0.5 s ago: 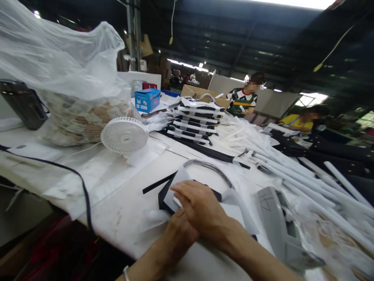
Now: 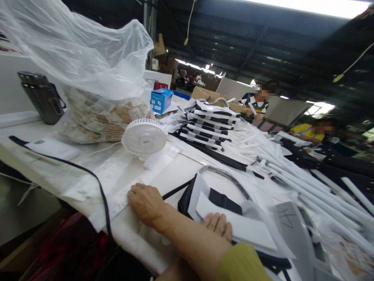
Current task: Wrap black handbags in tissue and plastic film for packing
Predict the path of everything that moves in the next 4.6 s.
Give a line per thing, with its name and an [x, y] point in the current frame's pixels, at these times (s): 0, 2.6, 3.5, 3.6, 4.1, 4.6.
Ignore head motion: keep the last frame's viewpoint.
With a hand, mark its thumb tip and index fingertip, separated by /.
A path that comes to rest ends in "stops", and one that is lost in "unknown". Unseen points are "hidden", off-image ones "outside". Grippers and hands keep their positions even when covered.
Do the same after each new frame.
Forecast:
translucent white tissue strip: [142, 178] hidden [250, 186] [256, 180] [291, 242] [247, 222]
left hand: [227, 237]/[228, 225] [216, 227]/[231, 219] [217, 228]/[230, 218] [218, 229]/[232, 219] [220, 233]/[233, 224] [214, 219]/[224, 211]

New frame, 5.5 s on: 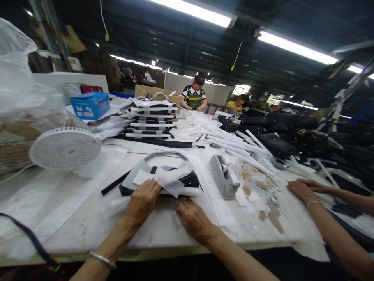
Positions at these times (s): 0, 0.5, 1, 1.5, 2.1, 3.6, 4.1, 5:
translucent white tissue strip: [172, 179] [175, 179] [174, 180] [170, 178] [174, 172] [169, 176] [165, 175] [186, 174]
left hand: [153, 191]/[162, 182] [154, 198]/[165, 189] stops
right hand: [183, 214]/[179, 217] [184, 178]/[178, 179] [181, 176]/[179, 177] [171, 174]/[167, 168] [180, 174]/[176, 166] [191, 202]/[182, 176] [177, 173]/[168, 168] [183, 169]/[183, 172]

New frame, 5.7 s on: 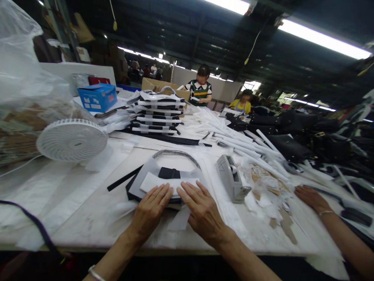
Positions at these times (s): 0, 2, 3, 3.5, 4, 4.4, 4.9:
translucent white tissue strip: [186, 195] [191, 204] [192, 200] [189, 182] [187, 180] [184, 181] [187, 173]
left hand: [161, 201]/[174, 190] [196, 167]/[193, 173] [197, 169]/[193, 175] [190, 160]/[191, 166] [187, 165]/[187, 171] [189, 161]/[190, 165] [192, 161]/[192, 165]

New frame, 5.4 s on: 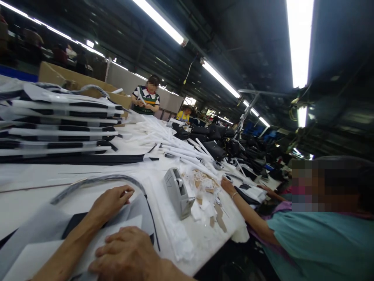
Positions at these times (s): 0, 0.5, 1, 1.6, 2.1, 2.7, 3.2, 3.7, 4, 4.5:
translucent white tissue strip: [129, 219] [135, 220] [126, 253] [123, 253] [128, 242] [125, 249] [128, 250] [126, 256] [129, 245] [128, 239]
left hand: [132, 192]/[133, 193] [132, 195]/[134, 194] [133, 195]/[135, 195] [135, 180]/[137, 183] [119, 253]/[128, 245] [119, 275]/[126, 258] [119, 278]/[123, 266] [117, 280]/[124, 256] [120, 276]/[124, 252] [117, 271]/[125, 251]
right hand: outside/[96, 274] [129, 240]/[120, 241] [129, 279]/outside [126, 275]/outside [130, 274]/outside [134, 279]/outside outside outside outside [129, 275]/[122, 278]

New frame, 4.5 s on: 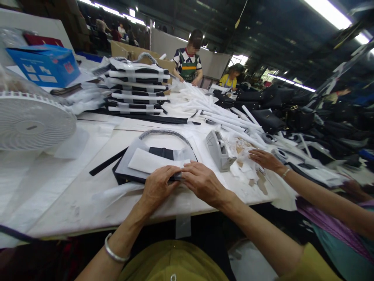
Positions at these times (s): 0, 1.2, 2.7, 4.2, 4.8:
right hand: [185, 180]/[182, 180] [194, 206]/[189, 199] [194, 209]/[183, 211] [180, 162]/[183, 163] [233, 147]/[234, 153]

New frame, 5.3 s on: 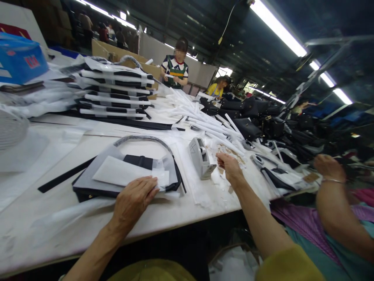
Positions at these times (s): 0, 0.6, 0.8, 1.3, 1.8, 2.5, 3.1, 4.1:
black handbag with tissue-covered flap: [129, 173] [129, 173] [129, 173] [129, 173] [129, 173] [129, 173] [135, 174] [129, 181]
white rectangular foam pad: [130, 174] [130, 174] [130, 174] [130, 174] [130, 174] [130, 174] [128, 176] [136, 183]
translucent white tissue strip: [160, 173] [156, 173] [157, 172] [158, 178] [158, 175] [154, 167] [155, 176] [155, 176]
small piece of clear tape: [214, 158] [212, 180] [196, 177] [152, 175] [158, 169] hidden hidden hidden
left hand: [155, 188]/[158, 182] [156, 189]/[156, 183] [156, 189]/[156, 183] [156, 188]/[156, 185] [156, 188]/[155, 186] [152, 188]/[153, 189] [102, 172]/[102, 162] [74, 210]/[63, 199]
right hand: [215, 155]/[217, 159] [212, 180]/[217, 184] [197, 181]/[200, 185] [155, 184]/[156, 177] [155, 168]/[155, 157] [145, 174]/[140, 169] [141, 184]/[139, 173] [103, 208]/[104, 180]

